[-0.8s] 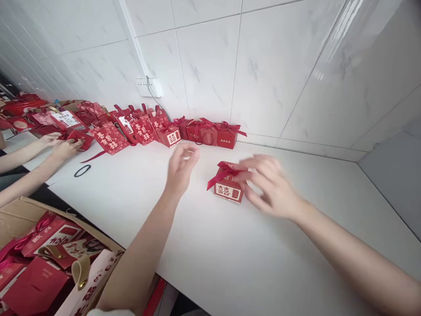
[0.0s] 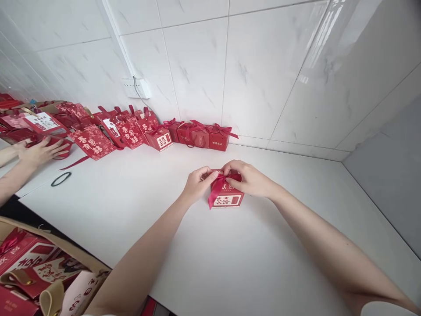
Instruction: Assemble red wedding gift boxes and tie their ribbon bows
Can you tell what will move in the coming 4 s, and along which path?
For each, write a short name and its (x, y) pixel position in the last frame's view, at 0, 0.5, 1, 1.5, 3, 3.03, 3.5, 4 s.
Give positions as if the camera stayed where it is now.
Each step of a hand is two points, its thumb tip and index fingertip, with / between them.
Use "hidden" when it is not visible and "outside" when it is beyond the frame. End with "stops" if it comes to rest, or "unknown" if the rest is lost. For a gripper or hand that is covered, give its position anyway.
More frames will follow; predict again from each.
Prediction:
red gift box with ribbon bow and white label: (226, 190) (228, 190) (228, 189) (218, 186) (185, 205) (183, 207) (181, 212) outside
left hand: (218, 172)/(212, 181) (217, 174)/(210, 183) (218, 176)/(210, 184) (205, 167)/(203, 180) (194, 168)/(172, 180) (193, 168)/(172, 177) (193, 223)/(181, 179) outside
right hand: (231, 179)/(227, 177) (230, 181)/(229, 180) (229, 182)/(229, 181) (236, 174)/(239, 176) (220, 185)/(215, 206) (218, 189)/(215, 211) (217, 202)/(215, 209) (215, 205)/(213, 212)

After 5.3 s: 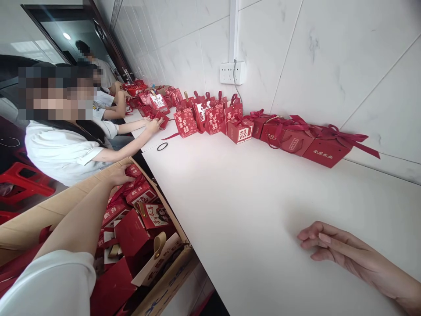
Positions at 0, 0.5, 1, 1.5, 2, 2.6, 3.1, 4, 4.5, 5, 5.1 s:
red gift box with ribbon bow and white label: (240, 130) (240, 130) (240, 130) (240, 125) (241, 126) (258, 180) (295, 211) (304, 214) (306, 213) (316, 213) (330, 219)
right hand: (322, 235)/(307, 237) (318, 232)/(307, 238) (320, 231)/(309, 235) (319, 229)/(309, 233) (317, 226)/(309, 233) (321, 229)/(314, 235) (348, 213)/(340, 229) (360, 209)/(350, 216) (356, 210)/(353, 220) (358, 204)/(385, 222) (368, 202)/(407, 223)

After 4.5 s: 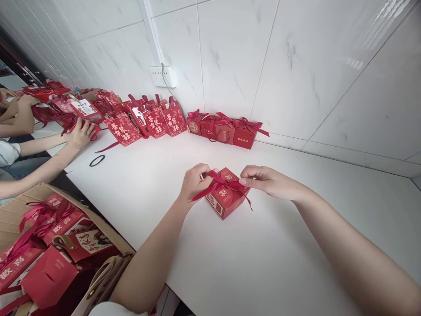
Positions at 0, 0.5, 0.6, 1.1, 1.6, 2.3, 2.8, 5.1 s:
red gift box with ribbon bow and white label: (225, 193) (231, 191) (239, 193) (250, 193) stops
left hand: (216, 171)/(206, 181) (219, 181)/(213, 182) (217, 184)/(217, 178) (213, 161)/(214, 162) (209, 167)/(207, 170) (211, 167)/(208, 171) (215, 170)/(211, 171) unknown
right hand: (241, 181)/(247, 188) (243, 177)/(260, 184) (250, 174)/(270, 180) (211, 207)/(204, 183) (205, 212)/(190, 193) (200, 211)/(192, 192) (193, 227)/(177, 207) (210, 244)/(195, 222)

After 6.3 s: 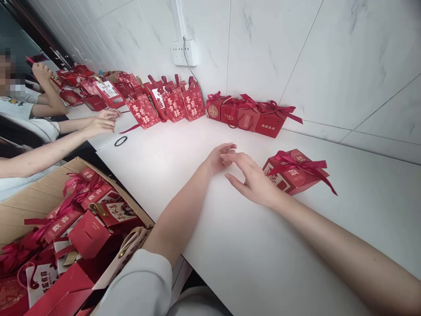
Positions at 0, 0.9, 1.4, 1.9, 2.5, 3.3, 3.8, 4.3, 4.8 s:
red gift box with ribbon bow and white label: (291, 173) (291, 173) (285, 176) (286, 174) (262, 174) (260, 186) (258, 191) (259, 192) (258, 186)
right hand: (230, 177)/(221, 159) (220, 207)/(200, 197) (284, 173)/(293, 158) (293, 175)/(285, 158) (274, 180)/(266, 137) (297, 165)/(296, 178) (278, 175)/(292, 184) (279, 181)/(296, 189) (280, 178)/(294, 188)

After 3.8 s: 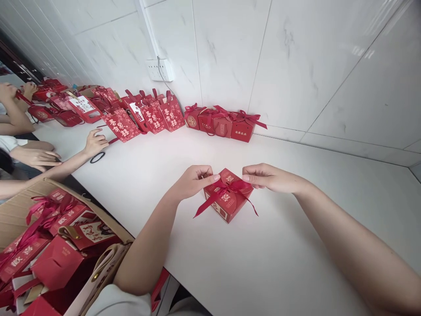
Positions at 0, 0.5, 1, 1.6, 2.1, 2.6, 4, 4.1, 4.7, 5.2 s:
red gift box with ribbon bow and white label: (228, 195) (228, 196) (227, 191) (223, 189) (229, 173) (239, 173) (242, 176) stops
left hand: (221, 176)/(210, 184) (217, 179)/(204, 187) (214, 176)/(202, 184) (204, 160)/(205, 163) (218, 175)/(214, 154) (216, 179)/(220, 166) (248, 169)/(250, 158) (248, 170)/(250, 158) (254, 164)/(251, 157) (254, 163)/(251, 155)
right hand: (242, 179)/(256, 186) (243, 184)/(259, 189) (243, 181)/(258, 189) (238, 211)/(229, 162) (235, 178)/(228, 164) (281, 151)/(264, 141) (267, 167)/(269, 173) (269, 170)/(272, 175) (269, 166)/(263, 165) (288, 172)/(286, 177)

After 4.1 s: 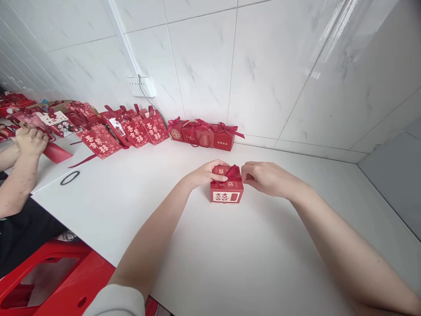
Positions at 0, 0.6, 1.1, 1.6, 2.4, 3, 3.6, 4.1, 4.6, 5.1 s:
red gift box with ribbon bow and white label: (226, 185) (227, 185) (228, 184) (227, 183) (228, 183) (226, 193) (230, 208) (234, 211) stops
left hand: (230, 180)/(232, 168) (235, 174)/(233, 167) (235, 173)/(233, 166) (234, 174)/(232, 165) (234, 174)/(233, 166) (243, 180)/(228, 162) (229, 229)/(223, 177) outside outside outside
right hand: (249, 178)/(251, 183) (249, 175)/(244, 175) (266, 178)/(264, 183) (227, 194)/(223, 189) (235, 225)/(225, 223) (257, 147)/(252, 155) (242, 170)/(242, 175) (243, 174)/(243, 177) stops

